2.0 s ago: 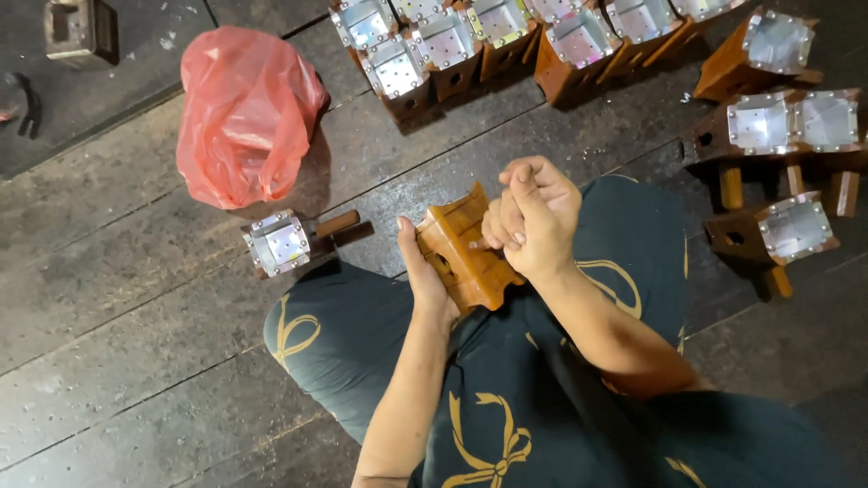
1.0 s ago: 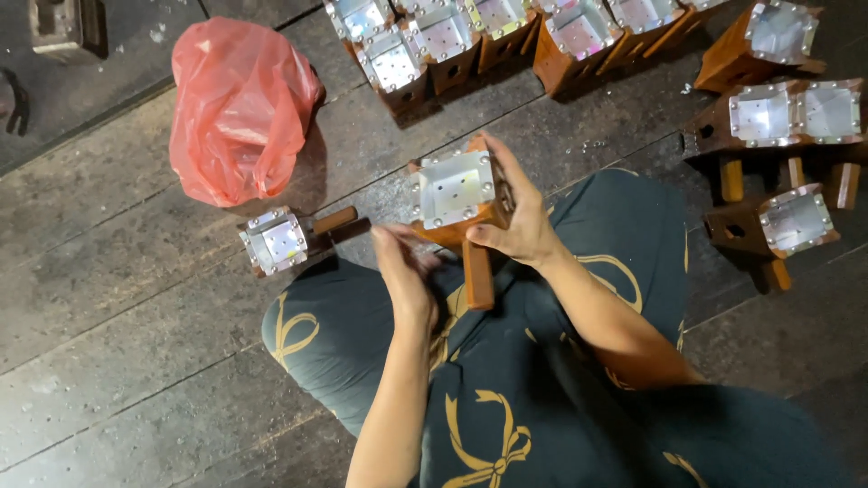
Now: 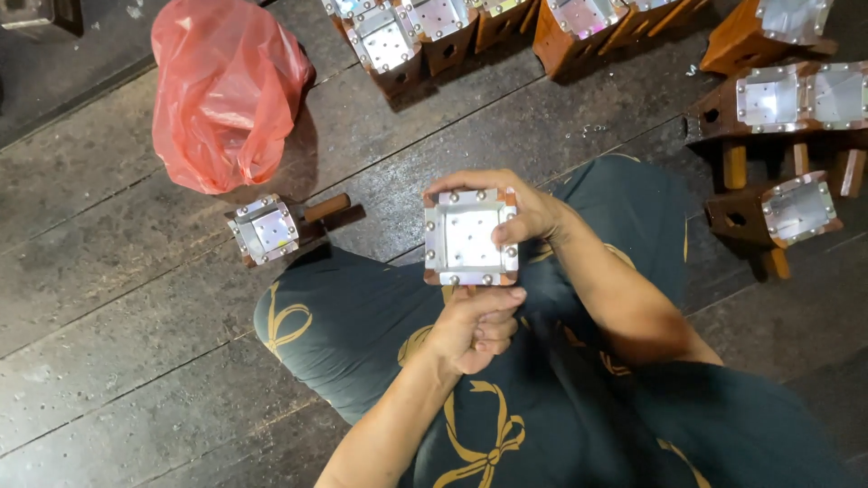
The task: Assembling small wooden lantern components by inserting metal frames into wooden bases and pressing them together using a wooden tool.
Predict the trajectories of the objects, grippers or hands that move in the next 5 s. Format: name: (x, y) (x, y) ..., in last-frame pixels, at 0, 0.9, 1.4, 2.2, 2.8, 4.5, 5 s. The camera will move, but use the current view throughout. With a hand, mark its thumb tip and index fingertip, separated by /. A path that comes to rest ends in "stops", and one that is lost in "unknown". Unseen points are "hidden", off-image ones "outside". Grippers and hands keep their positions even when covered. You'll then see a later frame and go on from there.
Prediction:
wooden lantern base with metal tray and handle: (471, 237) (459, 245) (499, 199) (468, 263) (468, 280) outside hidden
left hand: (518, 289)/(490, 306) (489, 273)/(481, 278) (552, 298)/(547, 280) (521, 307)/(512, 315) (519, 316)/(503, 324) (490, 233)/(498, 221) (226, 148)/(240, 143)
right hand: (504, 246)/(430, 192) (477, 266)/(430, 197) (532, 167)/(459, 157) (491, 255)/(421, 224) (481, 278)/(422, 242) outside unknown

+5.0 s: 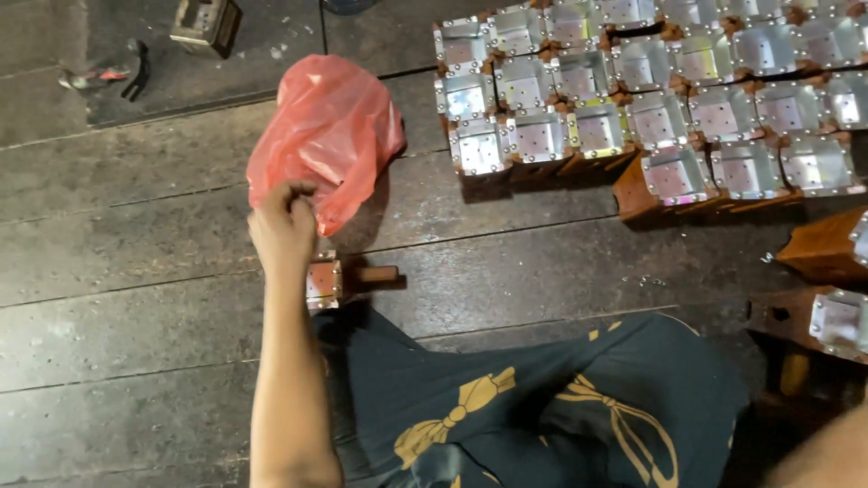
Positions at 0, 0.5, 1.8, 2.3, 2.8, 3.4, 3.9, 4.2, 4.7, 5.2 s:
pink plastic bag: (327, 140) (321, 140) (345, 164) (372, 215) (384, 188) (377, 188) (376, 211) stops
wooden lantern base with metal tray and handle: (330, 282) (330, 282) (245, 255) (188, 254) stops
short wooden handle with screw tip: hidden hidden hidden hidden hidden hidden hidden (437, 262) (547, 282) (556, 292)
left hand: (309, 202)/(323, 200) (291, 180)/(246, 166) (263, 277)/(222, 234) (317, 257)/(311, 255) (336, 199)/(337, 164) (340, 193)/(346, 191) (392, 240)/(387, 221) (427, 265)/(414, 249) (496, 259)/(500, 263) (468, 190)/(475, 180)

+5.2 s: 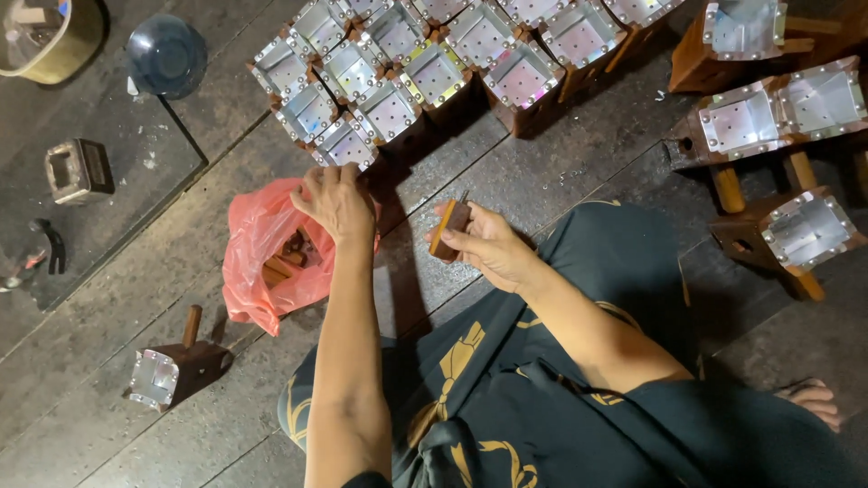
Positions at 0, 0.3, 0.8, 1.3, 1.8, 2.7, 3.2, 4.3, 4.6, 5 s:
wooden lantern base with metal tray: (351, 149) (356, 165) (411, 275) (388, 277) (392, 296) (364, 301) (364, 299) (371, 281) (359, 284) (356, 295)
short wooden handle with screw tip: (449, 230) (454, 221) (448, 226) (435, 231) (430, 253) (407, 290) (400, 294) (416, 284) (400, 291) (416, 296)
left hand: (356, 180)/(356, 168) (361, 206)/(359, 190) (402, 309)/(406, 304) (387, 312)/(381, 301) (422, 331)/(368, 309) (352, 293)/(321, 281) (346, 292)/(322, 278) (390, 286)/(344, 261) (377, 284)/(331, 264) (384, 294)/(334, 269)
right hand: (442, 235)/(437, 207) (449, 224)/(443, 195) (439, 224)/(440, 220) (424, 234)/(425, 227) (421, 262)/(423, 253) (406, 299)/(398, 278) (404, 302)/(395, 285) (406, 283)/(419, 291) (399, 301)/(407, 275) (401, 291)/(427, 310)

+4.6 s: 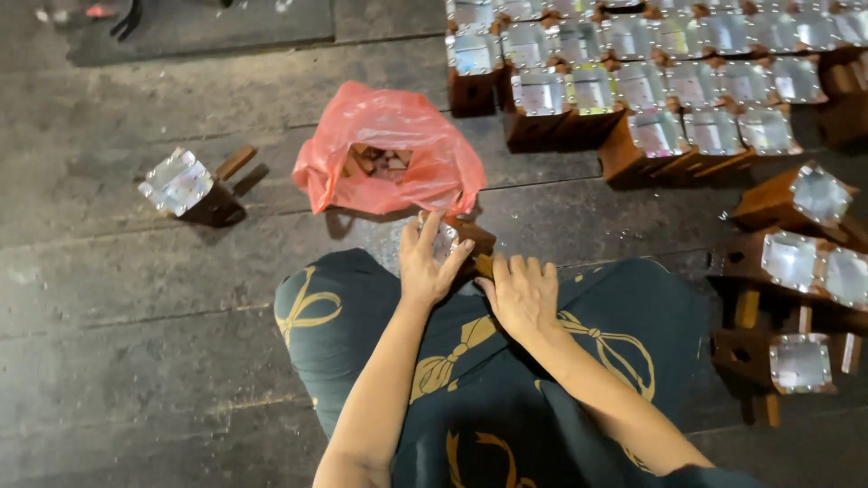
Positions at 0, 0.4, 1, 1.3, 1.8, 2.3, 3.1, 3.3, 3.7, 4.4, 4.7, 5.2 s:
wooden lantern base with metal tray: (458, 241) (456, 247) (461, 244) (461, 249) (461, 246) (468, 249) (474, 254) (473, 254) (475, 255) (470, 256) (462, 247) (446, 242)
short wooden handle with screw tip: (486, 267) (490, 280) (492, 279) (484, 282) (482, 276) (488, 279) (486, 286) (487, 285) (489, 285) (484, 287) (485, 272) (488, 272)
left hand: (476, 249)/(446, 212) (484, 259)/(456, 215) (483, 258)/(457, 218) (481, 257)/(458, 218) (478, 254)/(454, 218) (483, 257)/(462, 219) (492, 267)/(470, 228) (490, 263)/(468, 225) (488, 262)/(466, 225) (491, 267)/(468, 227) (482, 253)/(457, 216) (464, 242)/(439, 212)
right hand: (481, 274)/(500, 257) (482, 269)/(490, 297) (491, 267)/(497, 286) (480, 281)/(492, 276) (475, 288)/(493, 264) (484, 282)/(497, 275) (480, 295)/(500, 276) (479, 281)/(487, 296) (482, 282)/(493, 295) (481, 285)/(489, 298) (476, 271)/(484, 252) (441, 142)/(443, 142)

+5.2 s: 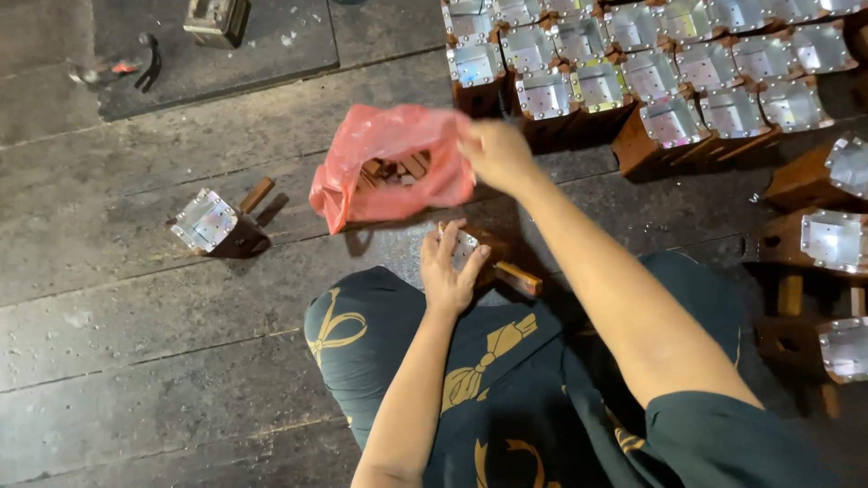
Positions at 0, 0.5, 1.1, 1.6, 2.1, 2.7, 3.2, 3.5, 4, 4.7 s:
wooden lantern base with metal tray: (473, 251) (475, 248) (485, 256) (490, 262) stops
short wooden handle with screw tip: (518, 278) (517, 275) (514, 284) (509, 290) (505, 288) (507, 290) (507, 298) (510, 304) (505, 295) (506, 295)
left hand: (492, 249)/(465, 221) (495, 249)/(466, 222) (505, 261)/(477, 229) (483, 263)/(482, 235) (483, 257)/(477, 234) (485, 260)/(478, 236) (493, 266)/(486, 242) (487, 264)/(481, 239) stops
right hand: (462, 152)/(463, 151) (490, 189)/(493, 165) (507, 283)/(514, 277) (510, 291)/(516, 294) (504, 298)/(514, 280) (508, 296)/(513, 276) (500, 303)/(522, 308) (507, 283)/(500, 309) (508, 297)/(511, 312) (514, 287)/(504, 308)

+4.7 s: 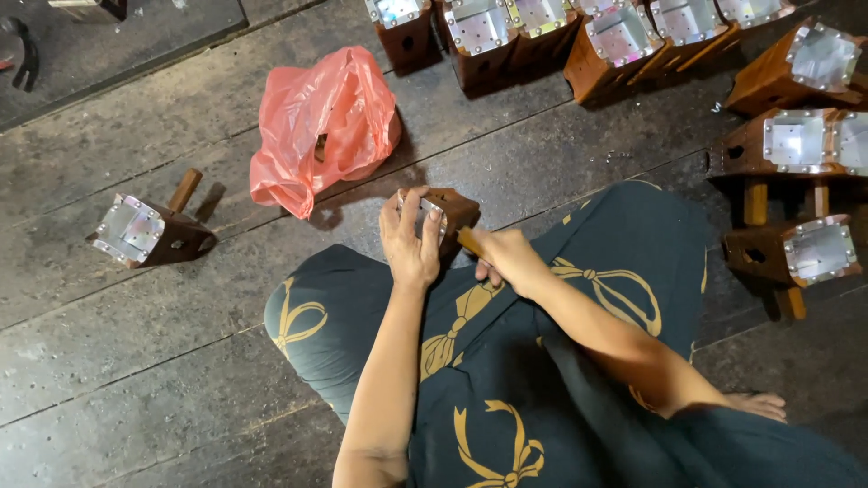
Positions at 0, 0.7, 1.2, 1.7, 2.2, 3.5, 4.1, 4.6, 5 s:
right hand: (477, 232)/(472, 255) (471, 237)/(470, 250) (475, 230)/(472, 236) (477, 230)/(468, 249) (475, 236)/(475, 255) (483, 228)/(476, 237) (478, 230)/(475, 243) (477, 238)/(478, 243) (469, 251)/(486, 239)

